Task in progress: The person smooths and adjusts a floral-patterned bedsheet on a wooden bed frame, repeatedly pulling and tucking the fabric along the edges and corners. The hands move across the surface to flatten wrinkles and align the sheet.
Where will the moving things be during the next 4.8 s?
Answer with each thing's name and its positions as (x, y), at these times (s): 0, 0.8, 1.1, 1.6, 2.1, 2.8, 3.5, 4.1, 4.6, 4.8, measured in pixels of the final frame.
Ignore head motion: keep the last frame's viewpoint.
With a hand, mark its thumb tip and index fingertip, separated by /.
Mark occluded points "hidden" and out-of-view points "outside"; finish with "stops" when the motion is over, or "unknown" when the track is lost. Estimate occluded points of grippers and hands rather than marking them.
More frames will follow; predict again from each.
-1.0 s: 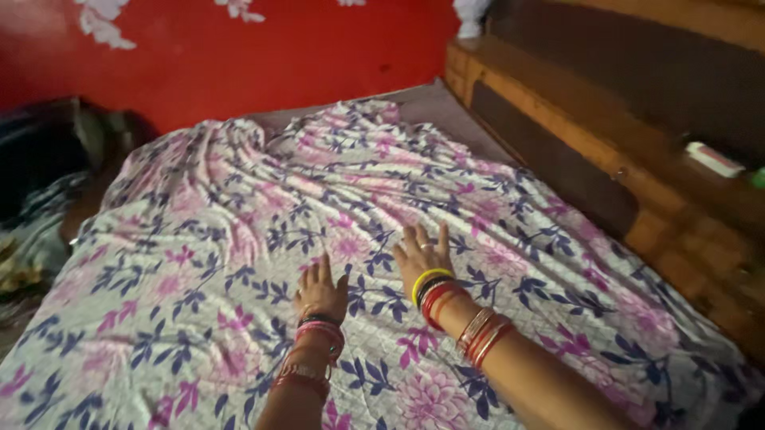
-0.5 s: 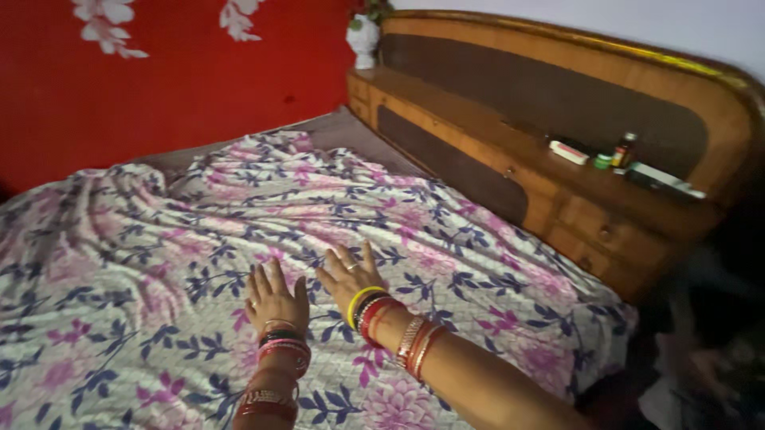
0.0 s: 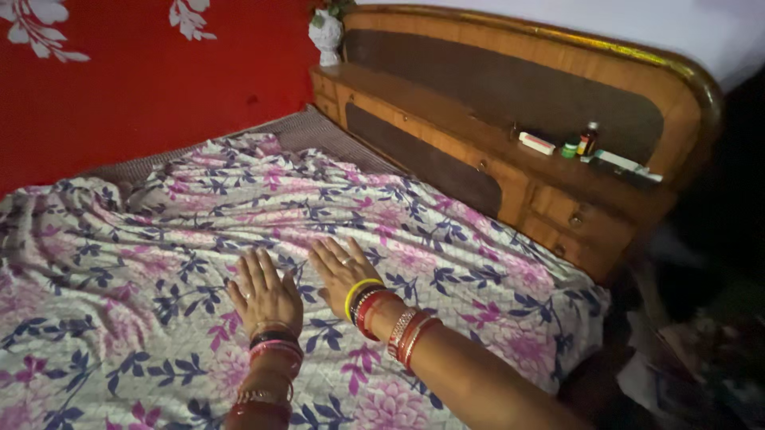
floral bedsheet: (257, 281) (257, 281) (257, 281) (273, 261) (264, 254) (250, 251) (237, 242) (239, 241) (272, 236) (275, 235)
left hand: (288, 271)/(259, 248) (299, 286)/(275, 272) (306, 285)/(287, 275) (308, 259)/(286, 259) (295, 234)/(276, 237) (289, 219)/(269, 220) (290, 227)/(276, 228) (293, 223)/(268, 220) (299, 209)/(284, 202) (298, 204)/(283, 201)
right hand: (320, 291)/(311, 248) (328, 260)/(321, 232) (314, 266)/(310, 245) (303, 227)/(303, 212) (275, 210)/(282, 198) (281, 217)/(281, 204) (283, 215)/(282, 204) (282, 213)/(278, 204) (289, 199)/(283, 195) (300, 199)/(291, 194)

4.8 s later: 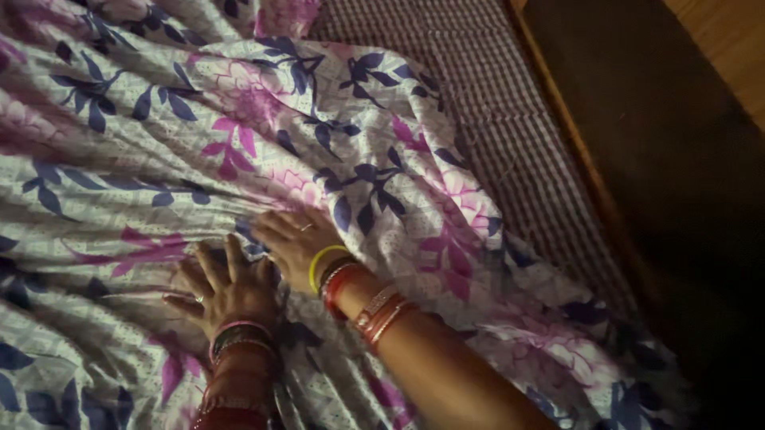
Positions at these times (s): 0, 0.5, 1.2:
floral bedsheet: (239, 233) (225, 240) (280, 207)
left hand: (267, 264)/(230, 235) (286, 270)/(245, 242) (453, 159)/(398, 112)
right hand: (272, 261)/(255, 227) (427, 165)/(444, 148) (505, 102)/(517, 90)

